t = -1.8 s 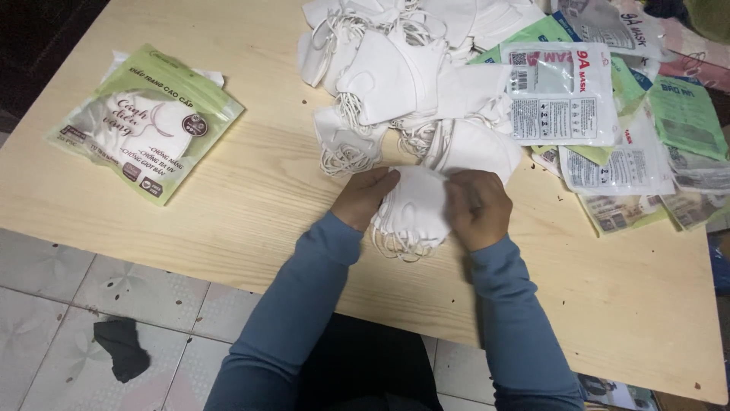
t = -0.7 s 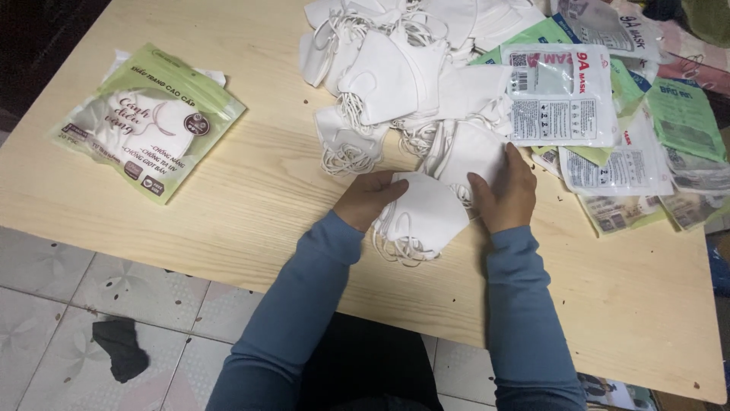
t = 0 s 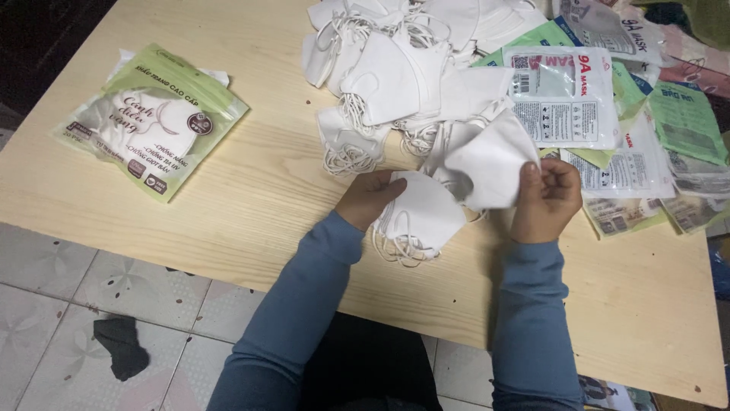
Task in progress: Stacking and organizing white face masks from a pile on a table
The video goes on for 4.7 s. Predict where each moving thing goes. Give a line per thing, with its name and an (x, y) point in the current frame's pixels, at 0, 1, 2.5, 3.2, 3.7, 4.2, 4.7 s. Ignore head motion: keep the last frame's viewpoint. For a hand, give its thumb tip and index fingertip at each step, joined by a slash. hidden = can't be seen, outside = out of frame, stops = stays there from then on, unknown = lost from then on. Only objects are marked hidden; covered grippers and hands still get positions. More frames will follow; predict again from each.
white folded face mask: (493, 162) (427, 209) hidden hidden hidden hidden hidden
white folded face mask: hidden (477, 153) (436, 199) hidden hidden hidden hidden
white folded face mask: hidden hidden (480, 155) (482, 163) (493, 165) (447, 204) hidden
left hand: (406, 180)/(408, 176) (409, 187)/(413, 177) (405, 175)/(407, 169) (410, 181)/(413, 172) (402, 189)/(402, 150) (407, 174)/(414, 171) (405, 180)/(409, 184)
right hand: (533, 163)/(545, 164) (452, 192)/(457, 190) (457, 188)/(460, 190) (489, 166)/(535, 135) (519, 161)/(529, 159) (462, 194)/(470, 190) (486, 166)/(511, 146)

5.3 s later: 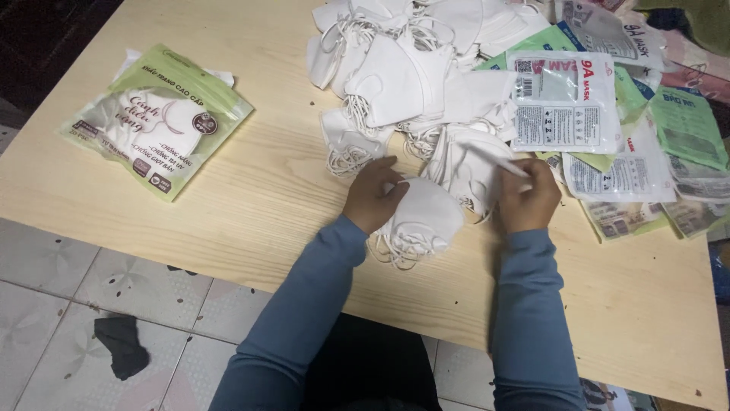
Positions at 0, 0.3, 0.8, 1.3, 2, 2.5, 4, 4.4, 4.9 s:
white folded face mask: (490, 160) (507, 177) (445, 206) (432, 212) hidden hidden hidden hidden hidden
white folded face mask: hidden hidden (480, 155) (480, 155) (480, 162) (462, 198) hidden hidden hidden
left hand: (405, 182)/(402, 183) (408, 176)/(406, 173) (409, 178)/(412, 169) (409, 182)/(411, 178) (407, 180)/(406, 178) (398, 176)/(403, 176) (398, 176)/(406, 174) (398, 175)/(403, 173) (402, 171)/(410, 167)
right hand: (501, 165)/(514, 167) (518, 177)/(525, 175) (450, 195)/(459, 193) (434, 200)/(442, 197) (486, 175)/(511, 159) (483, 184)/(489, 182) unknown

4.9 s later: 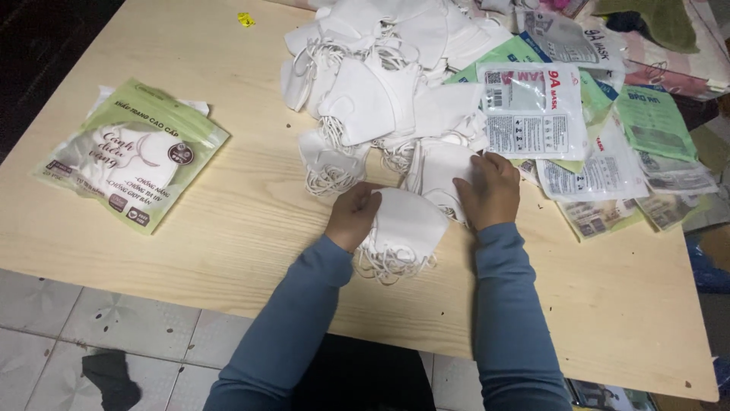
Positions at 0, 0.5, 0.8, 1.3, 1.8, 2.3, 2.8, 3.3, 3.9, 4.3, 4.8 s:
white folded face mask: (449, 174) (465, 186) (413, 224) (405, 224) hidden hidden hidden hidden hidden hidden hidden
white folded face mask: hidden hidden (452, 166) (452, 166) (454, 171) (460, 174) (412, 218) (406, 224) hidden hidden hidden
right hand: (458, 181)/(474, 158) (493, 172)/(497, 169) (428, 200)/(429, 197) (413, 200)/(416, 199) (458, 181)/(489, 151) (476, 171)/(487, 171) (425, 198)/(432, 199) (414, 204)/(419, 204) (451, 185)/(485, 150) (474, 174)/(480, 166) (477, 175)/(481, 170)

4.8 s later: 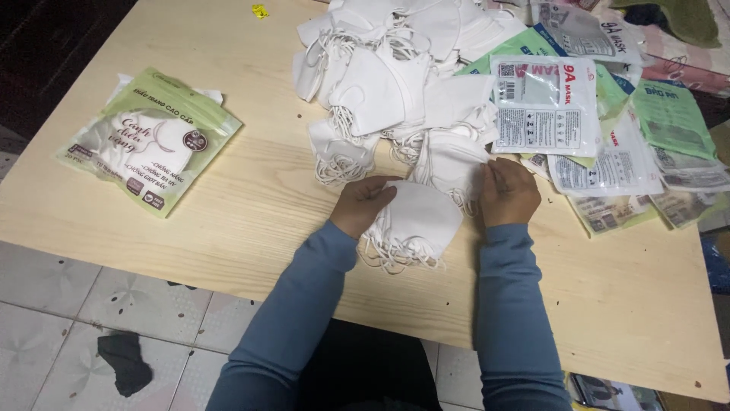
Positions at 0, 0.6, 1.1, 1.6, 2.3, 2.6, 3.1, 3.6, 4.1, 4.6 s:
white folded face mask: (460, 160) (481, 162) (430, 214) hidden hidden hidden hidden hidden hidden hidden
white folded face mask: hidden hidden (460, 156) (460, 156) (458, 159) (491, 154) (437, 202) (431, 201) (477, 184) (428, 206)
right hand: (486, 166)/(491, 162) (511, 161)/(514, 159) (442, 198)/(446, 197) (448, 182)/(451, 180) (472, 166)/(484, 157) (502, 162)/(520, 162) (451, 198)/(460, 190) (442, 203)/(450, 194) (480, 180)/(485, 181) (436, 200)/(442, 199)

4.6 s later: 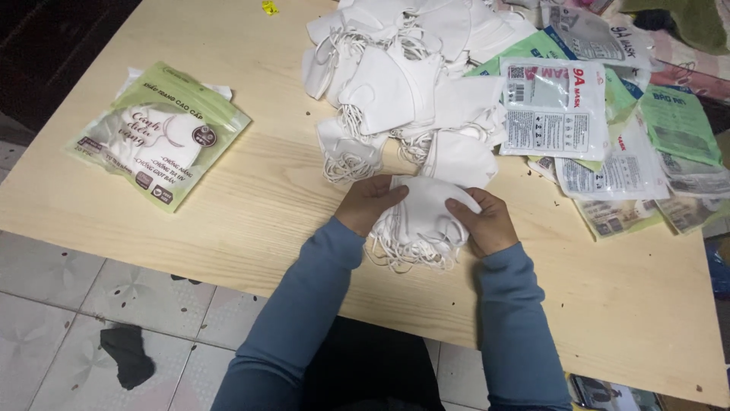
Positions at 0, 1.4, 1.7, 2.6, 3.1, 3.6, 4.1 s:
white folded face mask: (464, 159) (489, 191) (495, 194) (474, 193) (429, 212) hidden hidden
left hand: (410, 188)/(410, 180) (395, 196)/(396, 184) (393, 196)/(395, 185) (394, 192)/(393, 184) (404, 190)/(402, 183) (399, 193)/(398, 183) (402, 198)/(412, 190)
right hand: (442, 202)/(448, 201) (513, 189)/(524, 183) (514, 194)/(528, 182) (497, 185)/(507, 173) (449, 204)/(455, 191) (498, 198)/(524, 180) (525, 177)/(535, 174)

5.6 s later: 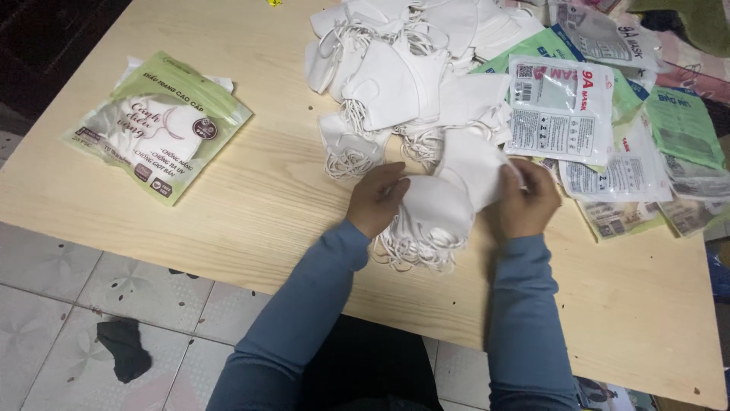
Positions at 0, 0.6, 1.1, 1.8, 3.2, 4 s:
stack of white face masks: (427, 219) (429, 223) (430, 219) (431, 219) (410, 190) (412, 210)
white folded face mask: (473, 167) (453, 204) (445, 207) (446, 205) hidden hidden
white folded face mask: hidden hidden hidden hidden (478, 157) (459, 217)
small bundle of white face masks: hidden (470, 111) (470, 111) (470, 111) (471, 168) (468, 158)
left hand: (406, 179)/(405, 173) (406, 178)/(406, 168) (410, 179)/(414, 170) (409, 178)/(415, 173) (370, 158)/(372, 154) (403, 184)/(404, 180)
right hand: (508, 167)/(515, 163) (485, 185)/(495, 180) (475, 186)/(481, 182) (482, 182)/(487, 180) (472, 180)/(496, 151) (472, 190)/(482, 179)

